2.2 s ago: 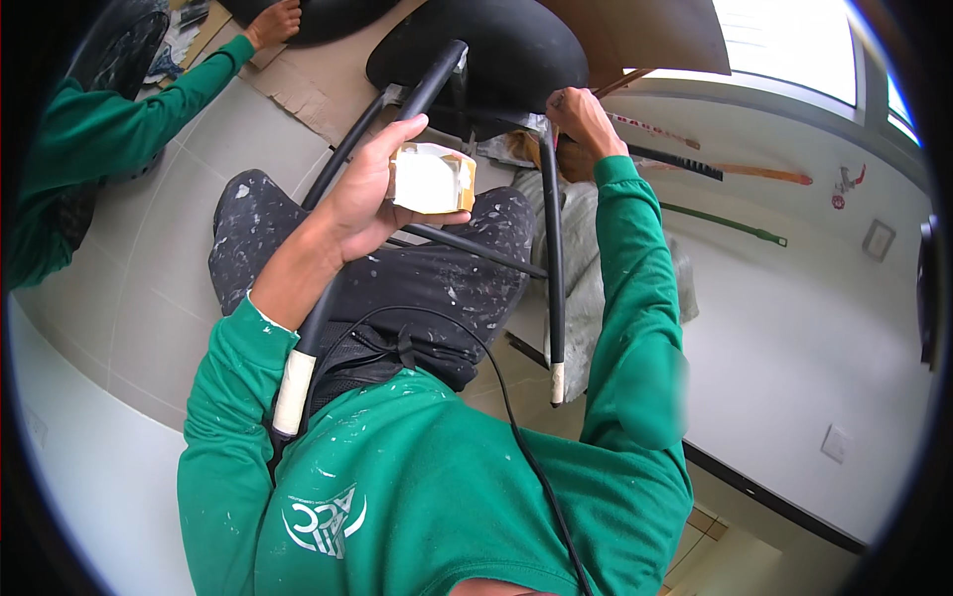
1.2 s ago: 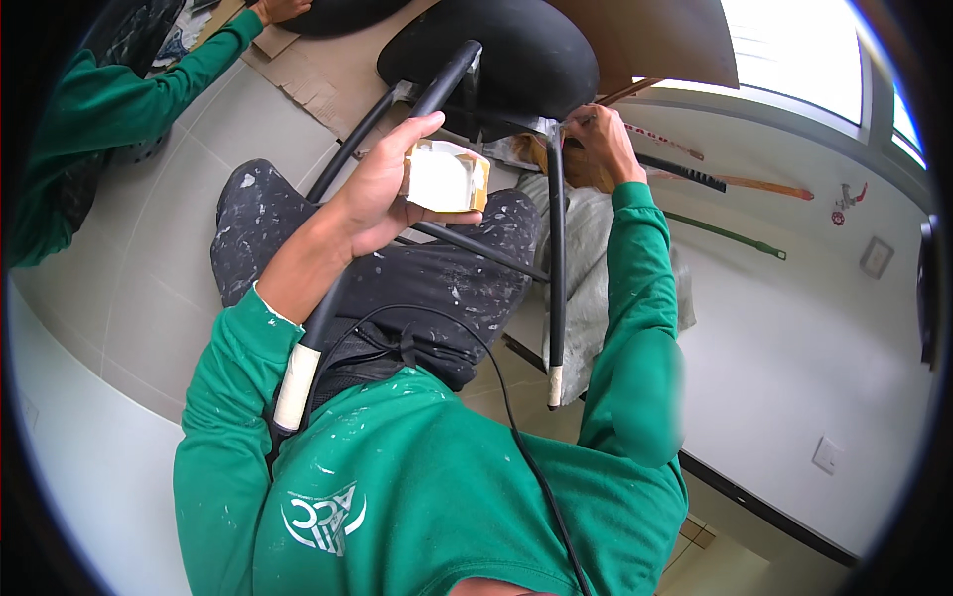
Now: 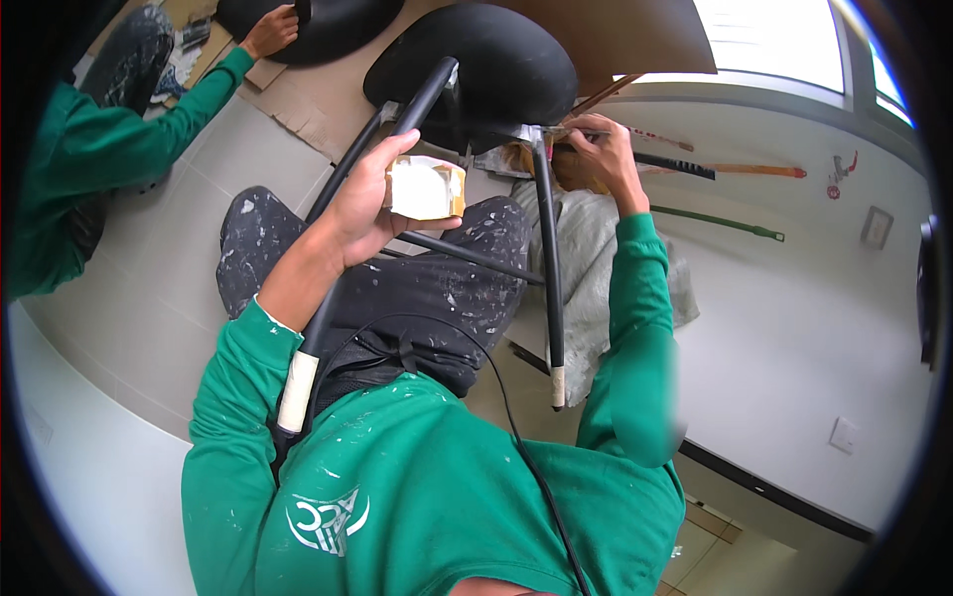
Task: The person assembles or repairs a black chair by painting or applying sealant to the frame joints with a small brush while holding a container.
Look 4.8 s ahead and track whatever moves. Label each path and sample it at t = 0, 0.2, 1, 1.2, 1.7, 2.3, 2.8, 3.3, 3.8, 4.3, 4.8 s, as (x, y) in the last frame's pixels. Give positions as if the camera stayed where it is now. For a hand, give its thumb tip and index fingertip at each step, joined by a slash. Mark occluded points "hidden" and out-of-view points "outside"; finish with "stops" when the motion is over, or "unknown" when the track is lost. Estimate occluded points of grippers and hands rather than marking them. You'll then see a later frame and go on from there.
small cut carton of white paint: (426, 189) (424, 184) (418, 190) (414, 190) (413, 186) (395, 134) (380, 87) (392, 106) (393, 110) (386, 110) (397, 110)
small thin paintbrush: (581, 131) (602, 163) (512, 247) (514, 249) (527, 280) (561, 221) (451, 144) (407, 124) (396, 123) stops
left hand: (411, 131)/(460, 169) (412, 129)/(457, 164) (421, 132)/(454, 175) (418, 135)/(449, 175) (413, 133)/(447, 171) (371, 92)/(418, 111) (349, 60)/(387, 62) (361, 71)/(397, 79) stops
right hand: (575, 131)/(572, 127) (611, 173)/(605, 159) (504, 247)/(502, 233) (507, 252)/(507, 236) (521, 285)/(527, 268) (568, 224)/(560, 212) (456, 154)/(450, 138) (402, 147)/(401, 129) (392, 137)/(393, 124) stops

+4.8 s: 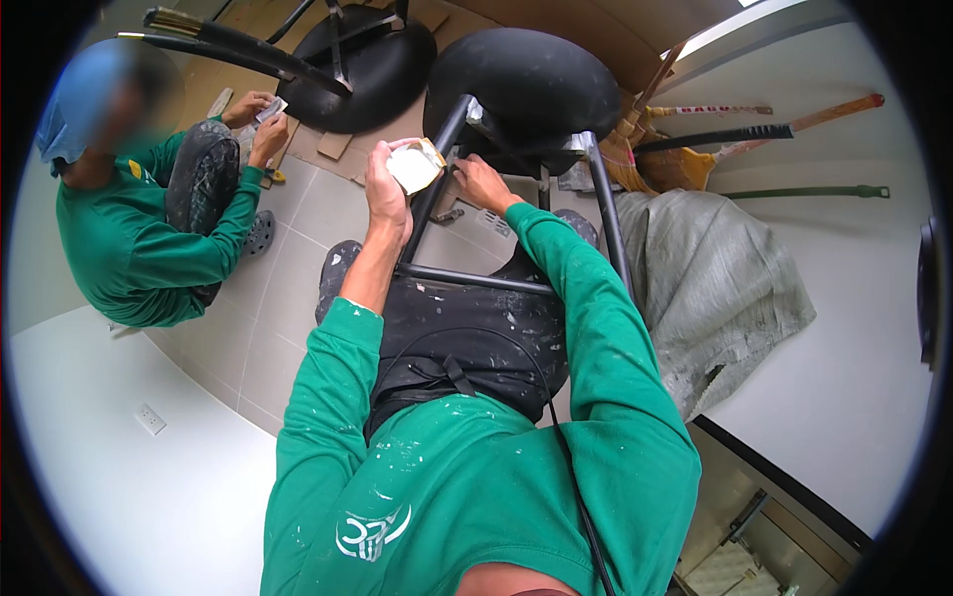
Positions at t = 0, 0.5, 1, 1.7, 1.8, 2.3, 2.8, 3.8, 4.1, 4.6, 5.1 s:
small cut carton of white paint: (415, 165) (414, 166) (415, 166) (416, 166) (410, 167) (415, 166) (414, 168) (462, 181) (468, 180) (460, 169) (429, 153)
small thin paintbrush: (456, 167) (456, 160) (453, 161) (456, 160) (451, 162) (454, 160) (452, 167) (527, 201) (521, 207) (532, 225) (544, 202)
right hand: (453, 173)/(455, 167) (462, 156)/(461, 162) (457, 159)/(456, 158) (456, 164)/(458, 161) (455, 165)/(457, 163) (455, 163)/(457, 162) (451, 171)/(454, 172) (530, 202)/(527, 193) (525, 204)/(514, 198) (544, 232)/(533, 216) (562, 206)/(551, 194)

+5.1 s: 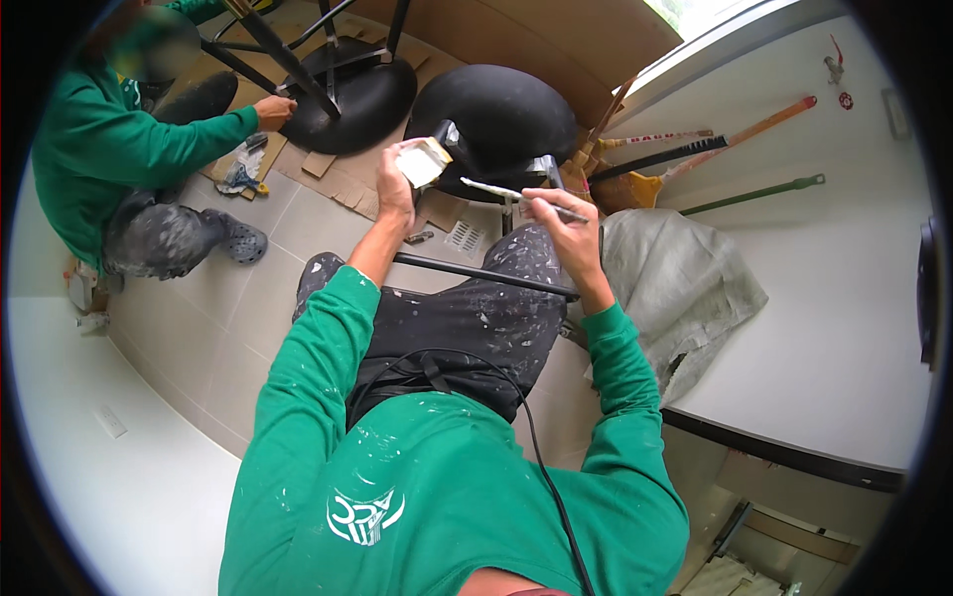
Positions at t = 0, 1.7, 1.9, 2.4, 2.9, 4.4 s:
small thin paintbrush: (521, 198) hidden (436, 180) stops
right hand: (536, 200)/(527, 192) (440, 179)/(441, 177) (437, 180)/(436, 179) (439, 175)/(436, 171) (435, 174)/(434, 171) (441, 173)/(441, 170)

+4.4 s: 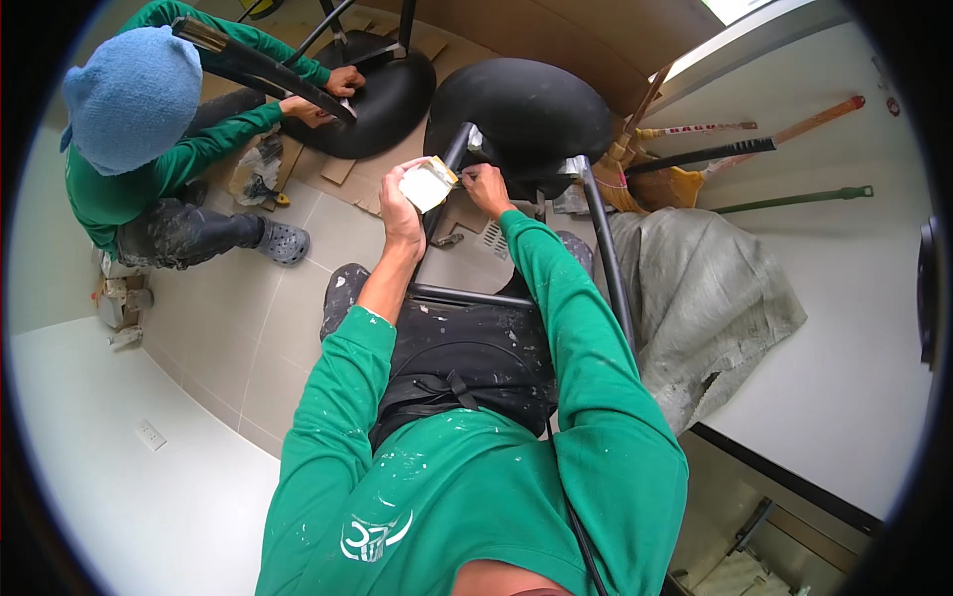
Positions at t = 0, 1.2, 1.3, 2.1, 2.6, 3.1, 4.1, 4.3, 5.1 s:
small cut carton of white paint: (427, 183) (494, 212) (504, 223) (524, 244) (521, 242) (509, 231) (409, 183) stops
small thin paintbrush: (463, 176) (593, 236) (588, 260) (591, 284) (603, 275) (602, 288) (588, 219) hidden hidden
left hand: (392, 168)/(425, 157) (463, 179)/(503, 181) (481, 191)/(521, 194) (507, 210)/(543, 220) (501, 208)/(541, 218) (484, 202)/(524, 206) (377, 168)/(406, 155) (374, 168)/(400, 154) (373, 168)/(397, 155)
right hand: (462, 175)/(463, 170) (606, 226)/(598, 213) (586, 265)/(584, 247) (590, 286)/(586, 274) (606, 284)/(600, 270) (615, 298)/(609, 280) (584, 215)/(576, 211) (568, 211)/(562, 211) (564, 216)/(560, 213)

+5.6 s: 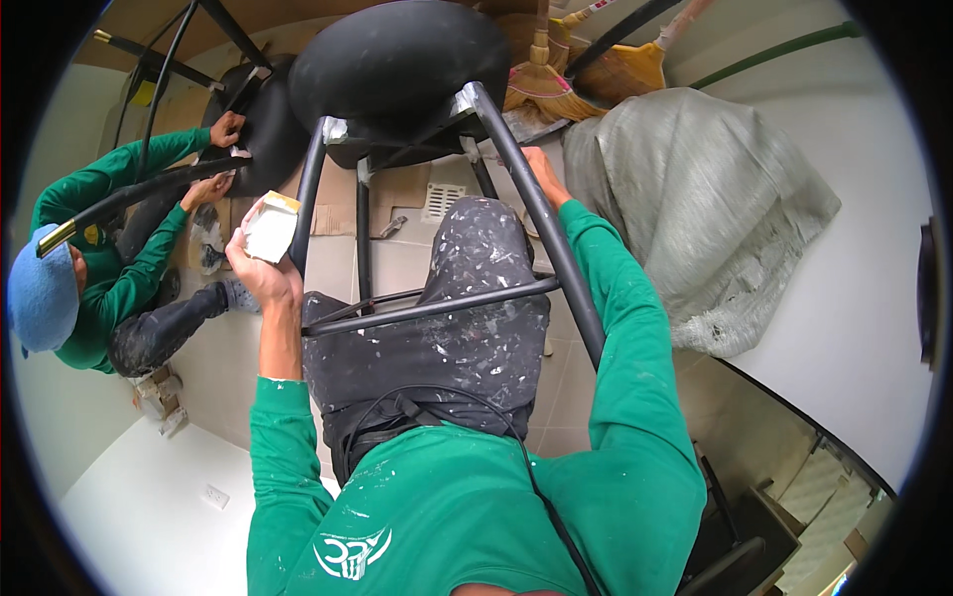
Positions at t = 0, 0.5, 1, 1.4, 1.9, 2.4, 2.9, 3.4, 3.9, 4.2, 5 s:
small thin paintbrush: hidden hidden hidden hidden (509, 143) (509, 142) (514, 145) (514, 146) (487, 172) (483, 171) (477, 175)
right hand: (502, 162)/(501, 158) (497, 150)/(498, 146) (494, 148)/(495, 146) (495, 147)/(494, 149) (491, 148)/(494, 150) (499, 139)/(499, 142) (501, 142)/(499, 144) (501, 145)/(500, 146) (493, 182)/(488, 171) (489, 190)/(484, 178) (483, 192)/(480, 186)

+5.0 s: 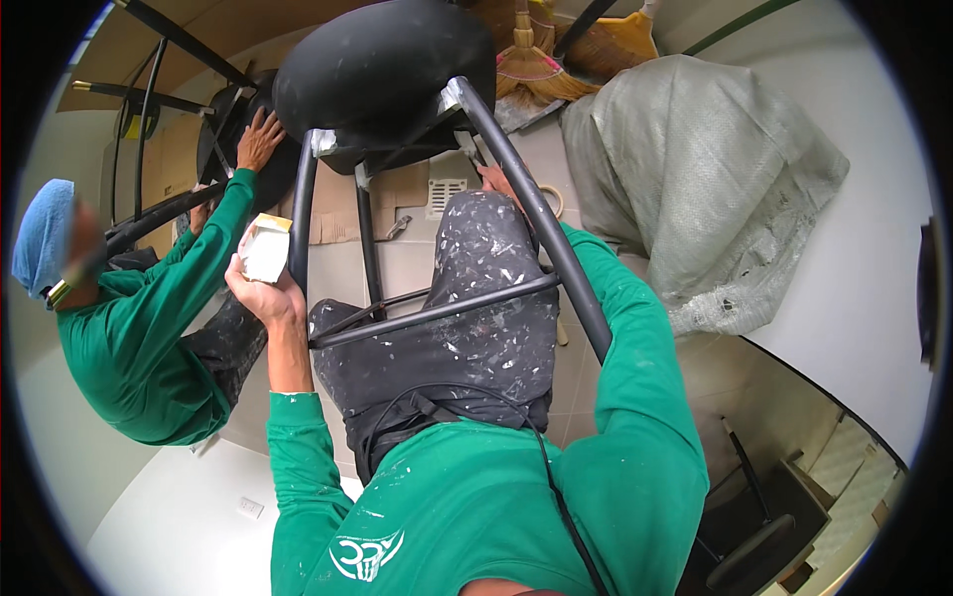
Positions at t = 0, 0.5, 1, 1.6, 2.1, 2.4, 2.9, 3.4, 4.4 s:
small cut carton of white paint: (265, 249) (266, 248) (267, 247) (267, 243) (273, 242) (286, 232) (327, 228) (285, 211) (283, 220)
small thin paintbrush: (478, 165) (477, 166) (484, 164) (487, 151) (543, 137) (601, 113) (372, 274) (363, 258) (379, 191)
left hand: (232, 258)/(251, 222) (234, 258)/(251, 221) (233, 257)/(252, 220) (233, 256)/(250, 220) (238, 255)/(254, 221) (245, 242)/(268, 205) (281, 224)/(322, 190) (248, 225)/(266, 190) (249, 232)/(263, 203)
right hand: (486, 182)/(482, 176) (485, 177)/(489, 174) (492, 174)/(496, 171) (494, 156)/(493, 150) (542, 138)/(540, 130) (623, 130)/(604, 109) (380, 278)/(361, 263) (392, 271)/(363, 257) (402, 201)/(382, 194)

